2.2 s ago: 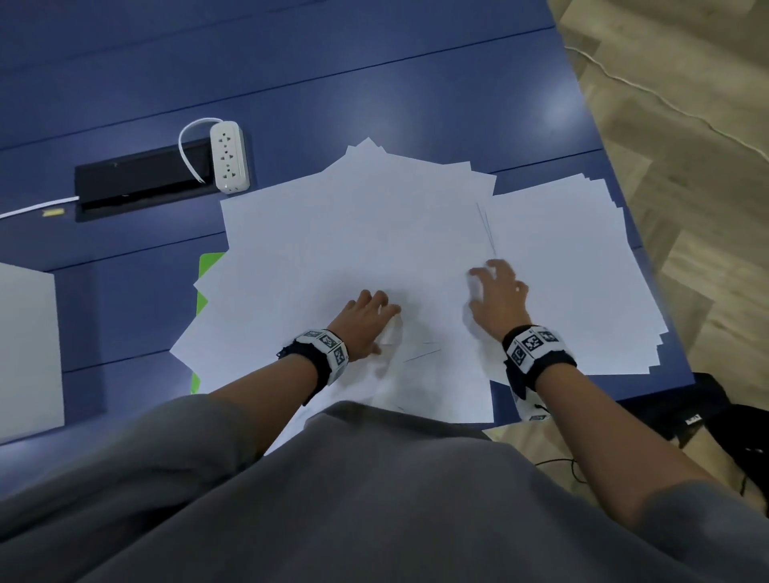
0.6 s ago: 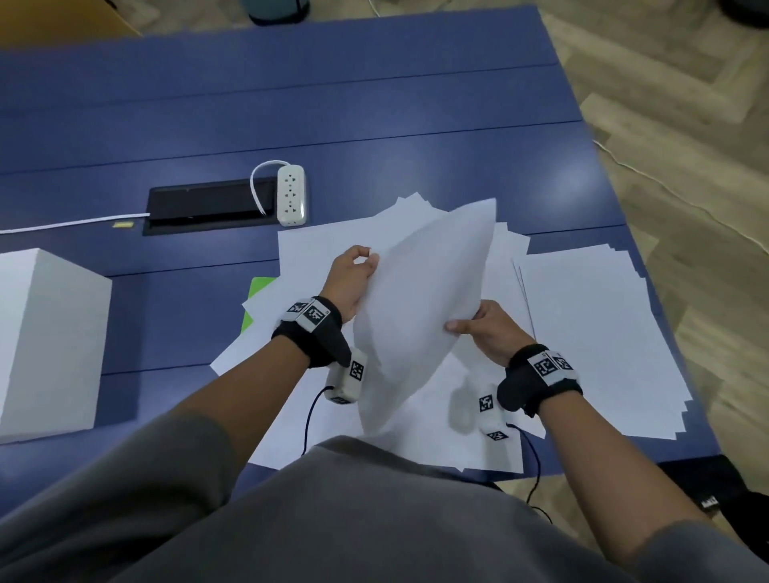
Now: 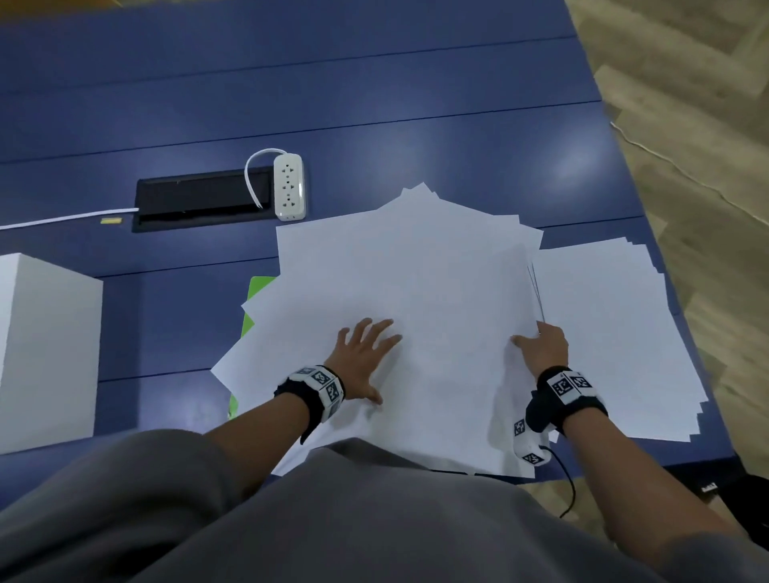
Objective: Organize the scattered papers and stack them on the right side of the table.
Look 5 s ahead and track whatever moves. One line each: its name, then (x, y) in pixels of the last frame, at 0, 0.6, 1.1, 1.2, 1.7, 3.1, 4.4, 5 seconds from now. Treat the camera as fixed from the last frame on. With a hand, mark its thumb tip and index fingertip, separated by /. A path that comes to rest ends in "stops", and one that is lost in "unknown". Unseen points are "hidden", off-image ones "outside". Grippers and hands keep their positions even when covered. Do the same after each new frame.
white paper sheet: (466, 343) (477, 331) (465, 307) (456, 312) (490, 331) (610, 343) (610, 333) (610, 333)
white paper sheet: (348, 391) (364, 369) hidden hidden hidden hidden hidden hidden
white paper sheet: hidden hidden hidden hidden hidden hidden (474, 365) (448, 298)
left hand: (378, 407)/(397, 336) (396, 360)/(395, 354) (404, 262)/(416, 260) (398, 271)/(403, 264) (446, 293)/(419, 287) (551, 327)/(550, 306) (456, 316)/(439, 297) (399, 285)/(410, 278)
right hand: (515, 337)/(516, 334) (523, 332)/(522, 328) (510, 335)/(511, 319) (510, 330)/(507, 314) (546, 328)/(539, 321) (592, 342)/(590, 313) (561, 350)/(561, 311) (521, 312)/(523, 290)

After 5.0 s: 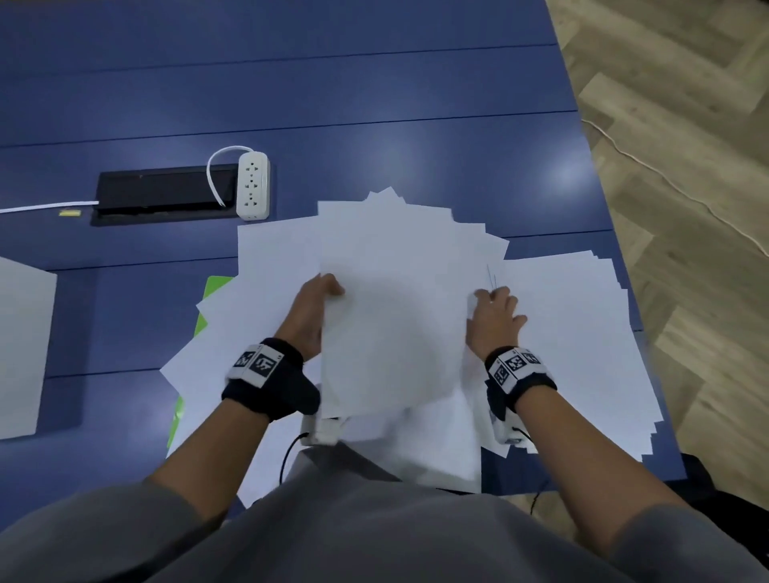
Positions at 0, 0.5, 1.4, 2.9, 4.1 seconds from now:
white paper sheet: (390, 309) (339, 352) (346, 372) (363, 354) (574, 356)
white paper sheet: hidden (419, 252) (382, 242) hidden hidden
left hand: (341, 293)/(352, 287) (297, 352)/(301, 347) (304, 353)/(312, 361) (321, 348)/(325, 323) (517, 351)/(510, 338)
right hand: (477, 324)/(482, 301) (415, 275)/(448, 267) (420, 273)/(426, 258) (411, 365)/(421, 335) (590, 354)/(597, 328)

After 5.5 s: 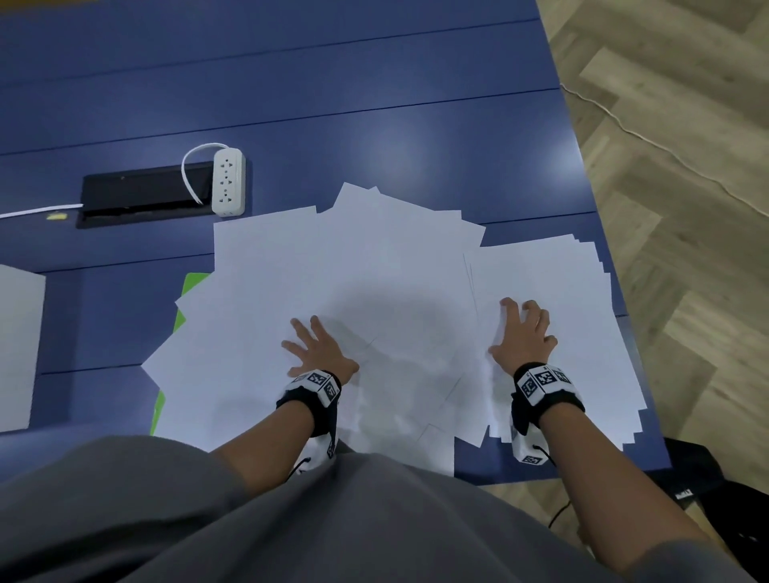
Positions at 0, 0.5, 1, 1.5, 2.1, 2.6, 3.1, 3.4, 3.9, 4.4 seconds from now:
white paper sheet: hidden (339, 390) (334, 396) (307, 398) (312, 367) (275, 387) (278, 387) (295, 380) (316, 371) (341, 350)
white paper sheet: hidden hidden hidden hidden hidden (338, 302) (300, 283) (325, 169) (320, 301) hidden
left hand: (355, 368)/(313, 319) (343, 384)/(331, 324) (343, 385)/(330, 329) (336, 349)/(340, 337) (261, 313)/(266, 316) (213, 346)/(215, 357) (229, 354)/(231, 345) (236, 331)/(233, 312) (264, 298)/(277, 297) (282, 319)/(279, 302)
right hand: (494, 352)/(504, 305) (496, 352)/(505, 306) (501, 352)/(505, 306) (496, 348)/(505, 311) (417, 318)/(412, 303) (326, 354)/(360, 316) (358, 311)/(359, 306) (383, 241)/(376, 227) (342, 351)/(315, 327) (317, 388)/(351, 390)

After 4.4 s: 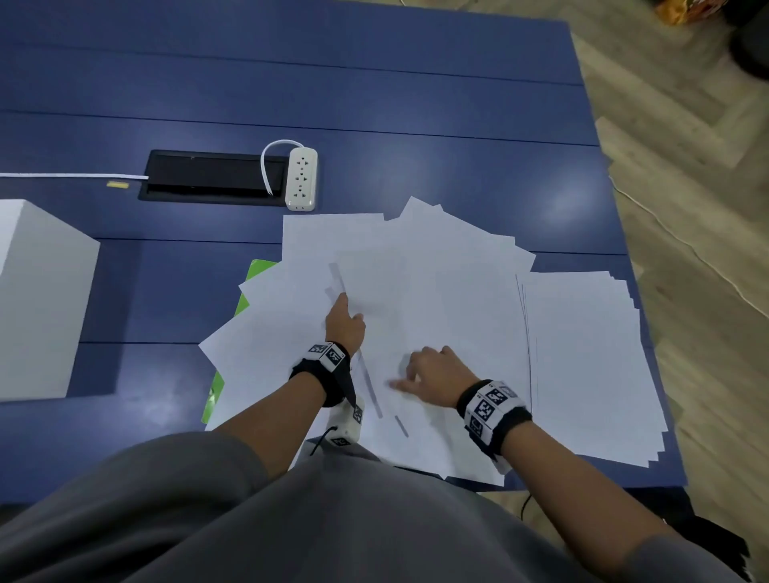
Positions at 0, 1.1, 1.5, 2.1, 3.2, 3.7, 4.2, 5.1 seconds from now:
white paper sheet: (415, 349) (425, 367) (472, 357) (589, 364) stops
white paper sheet: hidden hidden hidden hidden hidden (370, 383) (391, 370) (332, 360)
left hand: (357, 314)/(351, 298) (377, 334)/(360, 321) (434, 336)/(436, 326) (540, 353)/(537, 350) (436, 330)/(432, 306) (373, 347)/(337, 319) (344, 330)/(340, 316) (290, 306)/(295, 313)
right hand: (392, 382)/(418, 388) (458, 340)/(459, 323) (501, 336)/(509, 313) (627, 346)/(617, 322) (543, 358)/(545, 329) (543, 363)/(546, 327) (435, 364)/(442, 328) (428, 330)/(433, 325)

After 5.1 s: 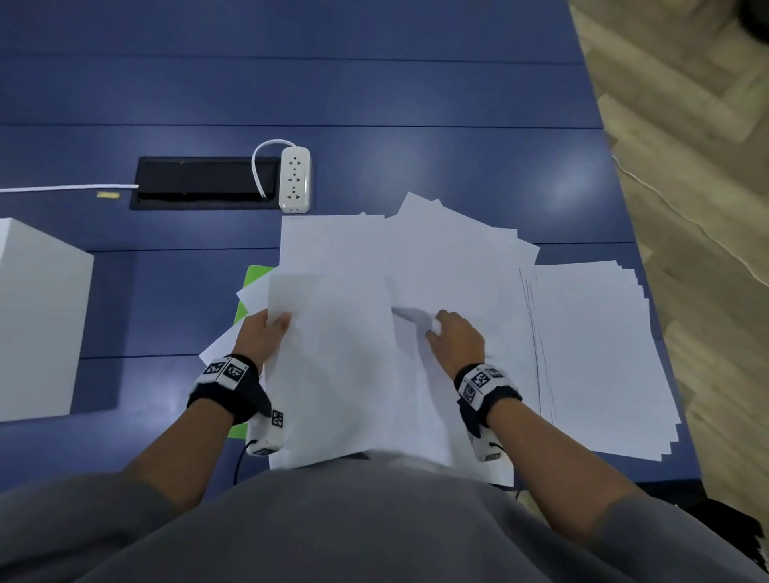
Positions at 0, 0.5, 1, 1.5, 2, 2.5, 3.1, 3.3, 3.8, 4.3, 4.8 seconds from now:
white paper sheet: (334, 367) (376, 376) (368, 356) (368, 354) (388, 340) (505, 355) (595, 358) (595, 359) (604, 355) stops
white paper sheet: (439, 361) (388, 236) (379, 331) hidden hidden hidden hidden hidden hidden hidden hidden
left hand: (288, 314)/(294, 320) (331, 310)/(335, 308) (324, 292)/(336, 302) (335, 337)/(331, 312) (361, 321)/(353, 301) (460, 333)/(465, 318) (543, 347)/(544, 343) (541, 343)/(548, 340) (534, 341)/(539, 322) (478, 348)/(468, 298) (454, 344)/(468, 308)
right hand: (430, 331)/(436, 326) (416, 288)/(401, 276) (415, 400)/(382, 386) (422, 424)/(386, 397) (440, 336)/(466, 308) (546, 354)/(551, 347) (646, 354)/(651, 329) (625, 364)/(657, 329) (550, 367)/(555, 331) (558, 374)/(552, 339) (554, 377)/(553, 336)

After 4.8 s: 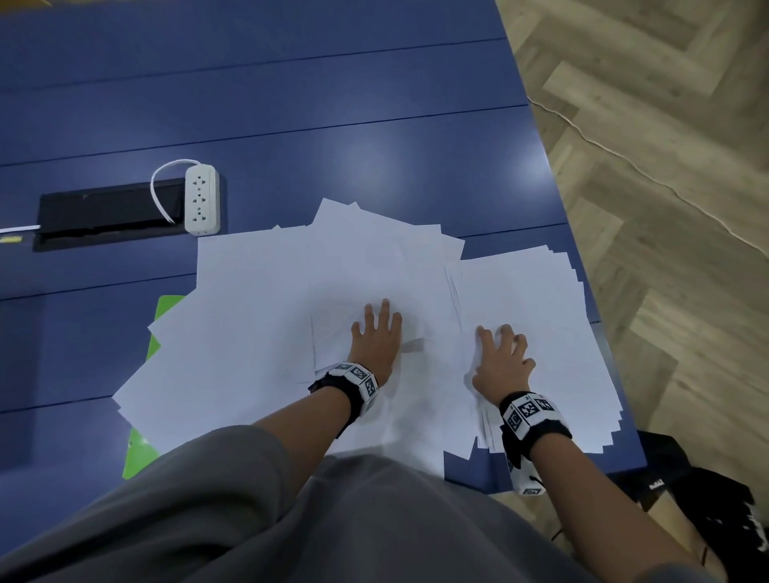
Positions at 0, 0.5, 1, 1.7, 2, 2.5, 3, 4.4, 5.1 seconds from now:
white paper sheet: (384, 403) (387, 405) (384, 404) (386, 402) (386, 400) (376, 373) (316, 312) (290, 364) (309, 364)
white paper sheet: hidden hidden hidden hidden hidden hidden hidden (364, 272) (320, 295)
left hand: (378, 354)/(391, 315) (385, 353)/(389, 324) (387, 355)/(386, 340) (394, 379)/(398, 344) (380, 381)/(386, 359) (352, 322)/(359, 304) (263, 272)/(250, 249) (219, 335)/(232, 333) (257, 324)/(276, 331)
right hand: (483, 378)/(481, 334) (486, 375)/(481, 331) (485, 374)/(483, 330) (485, 375)/(483, 330) (481, 373)/(482, 331) (413, 342)/(428, 306) (429, 352)/(417, 345) (399, 322)/(405, 320) (321, 332)/(315, 326)

